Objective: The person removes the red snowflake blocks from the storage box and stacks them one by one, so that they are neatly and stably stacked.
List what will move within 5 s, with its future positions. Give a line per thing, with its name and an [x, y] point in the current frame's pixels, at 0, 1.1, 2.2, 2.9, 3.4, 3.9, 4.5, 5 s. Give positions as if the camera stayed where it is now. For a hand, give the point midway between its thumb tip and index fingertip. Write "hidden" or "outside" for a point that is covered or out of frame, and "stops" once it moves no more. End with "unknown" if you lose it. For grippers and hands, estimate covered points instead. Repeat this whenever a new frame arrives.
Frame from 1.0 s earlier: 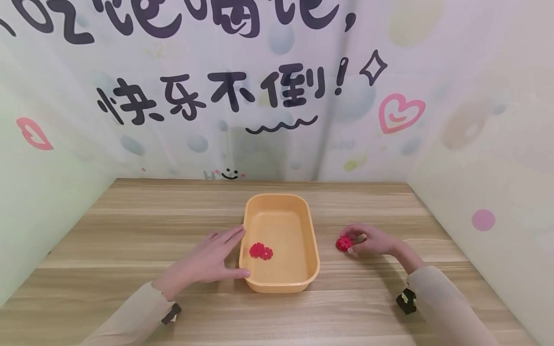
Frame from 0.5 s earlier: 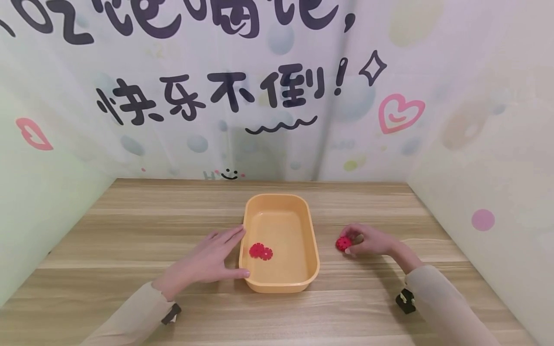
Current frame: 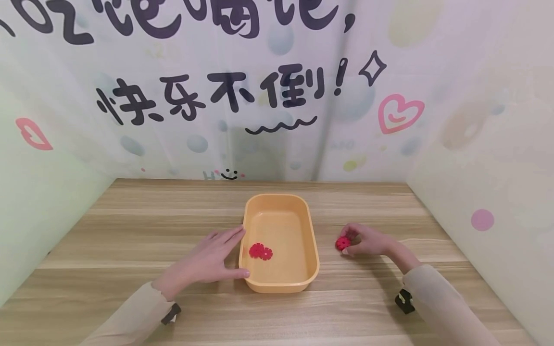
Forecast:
red snowflake block: [256, 251] [256, 251] [256, 251] [256, 251] [256, 251] [256, 252] [254, 250] [258, 235]
right hand: [341, 246] [342, 240] [288, 206] [260, 229] [258, 247] [257, 250] [255, 250] [259, 238]

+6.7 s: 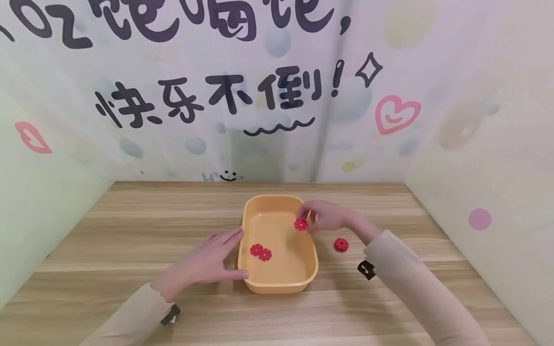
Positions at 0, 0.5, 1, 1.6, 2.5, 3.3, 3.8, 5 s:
red snowflake block: [300, 224] [319, 224] [335, 231] [342, 240] stops
right hand: [301, 226] [319, 227] [335, 234] [341, 243] [341, 245] [341, 246] [338, 247] [331, 223]

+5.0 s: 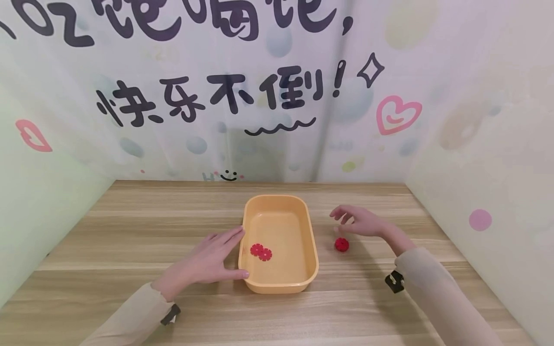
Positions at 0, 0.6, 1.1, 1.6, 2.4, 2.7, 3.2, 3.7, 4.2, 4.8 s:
red snowflake block: [256, 250] [256, 250] [256, 250] [256, 250] [256, 250] [256, 250] [256, 244] [256, 241] [255, 240] [260, 215]
right hand: [332, 223] [304, 217] [278, 222] [260, 226] [256, 245] [256, 248] [257, 245] [255, 244] [255, 243] [259, 219]

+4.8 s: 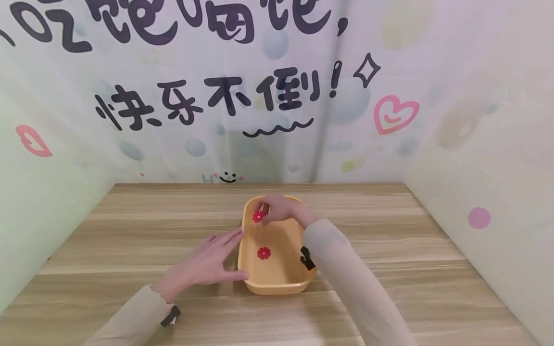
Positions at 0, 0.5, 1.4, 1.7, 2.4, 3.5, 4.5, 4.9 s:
red snowflake block: [258, 216] [271, 214] [302, 229] [317, 229] [339, 237] [342, 241] stops
right hand: [258, 220] [270, 217] [301, 230] [316, 231] [338, 239] [340, 244] stops

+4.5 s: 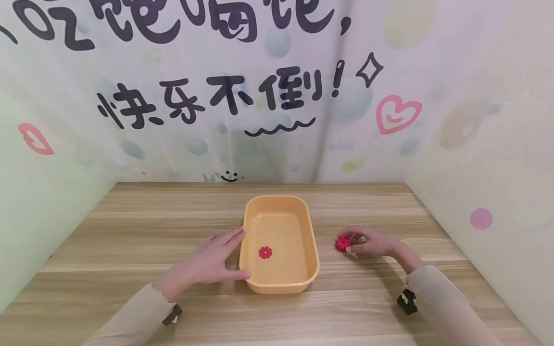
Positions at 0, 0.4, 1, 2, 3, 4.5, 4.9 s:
right hand: [341, 244] [340, 244] [339, 228] [288, 205] [262, 237] [263, 247] [261, 246]

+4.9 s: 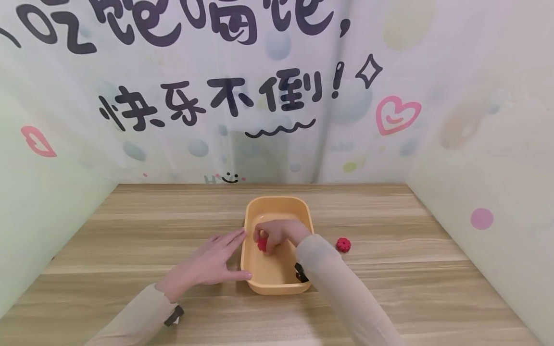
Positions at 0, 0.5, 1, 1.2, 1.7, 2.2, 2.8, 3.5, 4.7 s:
red snowflake block: [262, 244] [263, 240] [268, 219] [273, 215] [285, 222] [298, 225] [328, 225] [344, 238] [344, 241]
right hand: [262, 247] [262, 244] [268, 224] [272, 220] [283, 225] [297, 228] [326, 228] [342, 241] [342, 245]

